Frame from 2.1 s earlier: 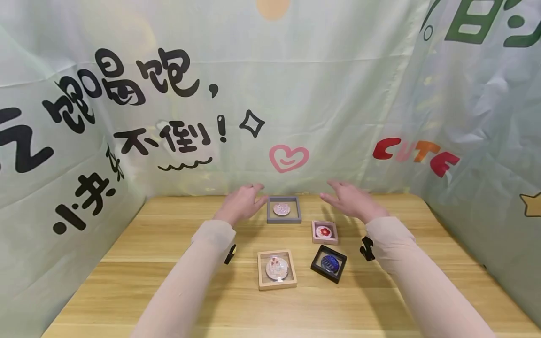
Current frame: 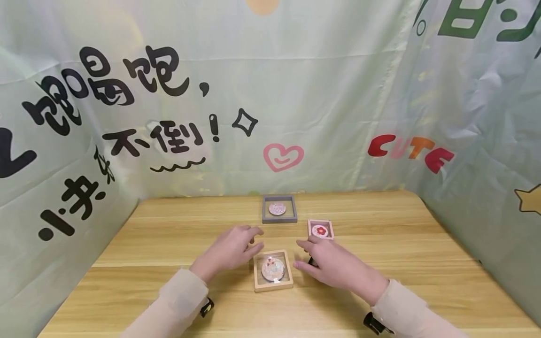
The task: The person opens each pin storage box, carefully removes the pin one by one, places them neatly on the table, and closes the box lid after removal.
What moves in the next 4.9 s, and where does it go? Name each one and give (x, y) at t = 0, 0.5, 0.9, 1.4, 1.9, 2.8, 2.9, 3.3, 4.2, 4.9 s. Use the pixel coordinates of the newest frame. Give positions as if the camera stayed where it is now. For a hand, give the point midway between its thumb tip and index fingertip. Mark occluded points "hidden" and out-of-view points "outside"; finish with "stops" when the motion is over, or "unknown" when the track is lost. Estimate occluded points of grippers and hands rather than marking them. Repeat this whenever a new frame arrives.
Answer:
beige square pin box with clear hinged lid: (273, 270) (273, 270) (273, 270) (273, 271) (274, 271) (275, 279) stops
round white pin with pink and red pattern: (273, 269) (273, 269) (273, 269) (273, 269) (274, 270) (276, 276) (276, 276) (276, 279) stops
left hand: (268, 242) (263, 249) (261, 255) (261, 258) (261, 261) (263, 271) (263, 272) (263, 276) (260, 286) (261, 292)
right hand: (301, 254) (298, 264) (294, 273) (292, 277) (289, 277) (288, 282) (288, 282) (288, 282) (292, 282) (279, 287)

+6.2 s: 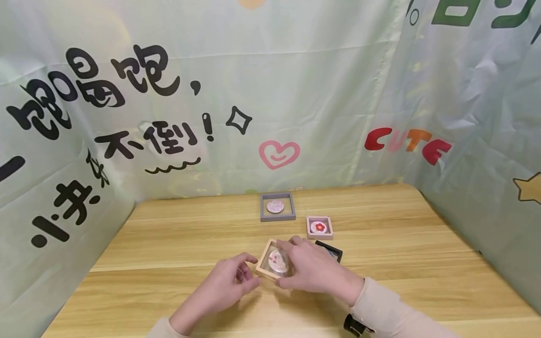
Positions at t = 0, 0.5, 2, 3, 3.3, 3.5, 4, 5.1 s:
beige square pin box with clear hinged lid: (276, 261) (276, 254) (268, 251) (268, 252) (269, 250) (271, 248) (275, 244) (278, 237)
round white pin with pink and red pattern: (279, 260) (278, 253) (268, 249) (268, 250) (268, 248) (271, 246) (274, 242) (276, 235)
left hand: (265, 274) (263, 262) (260, 250) (262, 253) (263, 251) (266, 250) (271, 245) (276, 240)
right hand: (280, 264) (279, 256) (270, 249) (267, 249) (268, 246) (271, 245) (273, 240) (279, 236)

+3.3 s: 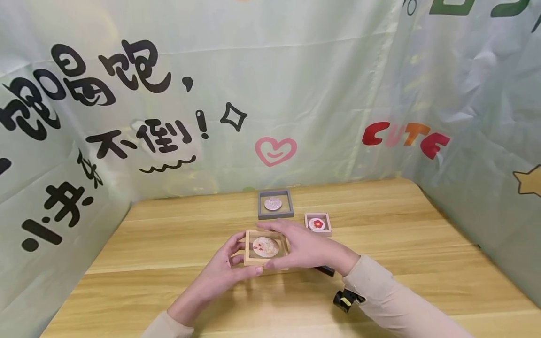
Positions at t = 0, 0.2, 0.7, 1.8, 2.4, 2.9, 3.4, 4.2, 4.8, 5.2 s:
beige square pin box with clear hinged lid: (266, 249) (268, 247) (272, 243) (275, 236) (276, 235) (277, 235) (278, 235) (279, 232) (279, 227) (276, 225)
round white pin with pink and red pattern: (265, 247) (268, 245) (271, 241) (273, 234) stops
left hand: (260, 250) (263, 249) (268, 244) (274, 239) stops
right hand: (265, 245) (268, 244) (270, 239) (276, 235) (278, 233) (279, 228) (279, 221) (282, 205) (284, 201) (286, 201)

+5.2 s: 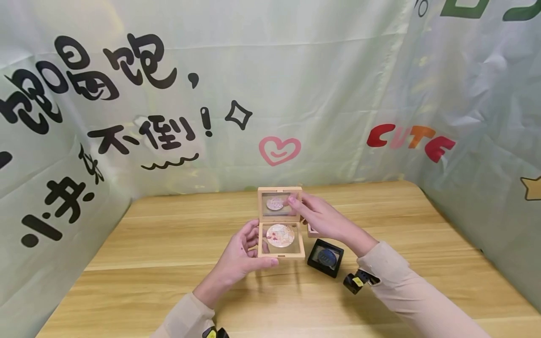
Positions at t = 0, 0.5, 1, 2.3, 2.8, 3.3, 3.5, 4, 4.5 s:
right hand: (291, 202) (293, 208) (297, 210) (281, 233) (276, 235) stops

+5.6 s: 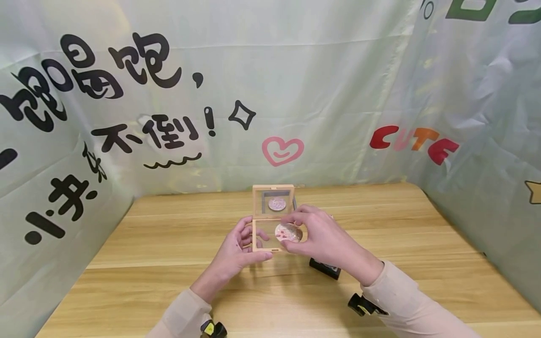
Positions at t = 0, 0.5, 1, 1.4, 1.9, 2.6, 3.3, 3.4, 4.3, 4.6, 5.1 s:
beige square pin box with clear hinged lid: (274, 221) (270, 217) (268, 216) (266, 214) (265, 213) (265, 213) (267, 214) stops
round white pin with pink and red pattern: (288, 233) (294, 231) (300, 230) (303, 227) (305, 230) (298, 242) (287, 257) (287, 258) (284, 265) stops
left hand: (271, 237) (268, 234) (266, 233) (265, 232) (262, 229) (264, 231) stops
right hand: (286, 234) (293, 233) (298, 233) (301, 229) (303, 233) (296, 244) (295, 264) (294, 265) (283, 269) stops

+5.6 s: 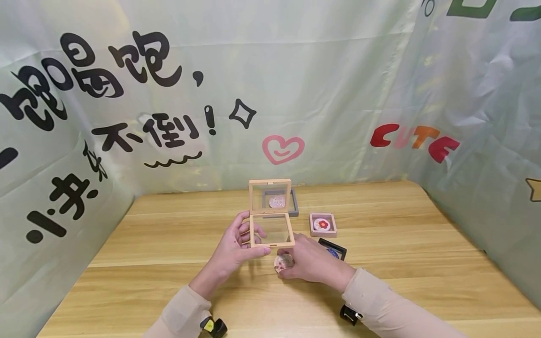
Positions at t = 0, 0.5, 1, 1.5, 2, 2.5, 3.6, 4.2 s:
beige square pin box with clear hinged lid: (270, 216) (272, 216) (274, 218) (281, 225) (283, 228) (282, 230) (276, 235) (274, 232)
left hand: (268, 232) (269, 233) (270, 234) (276, 241) (279, 243) (278, 241) (274, 238) (272, 235)
right hand: (279, 265) (282, 256) (303, 222) (307, 201) (304, 202) (303, 208) (296, 226) (293, 231)

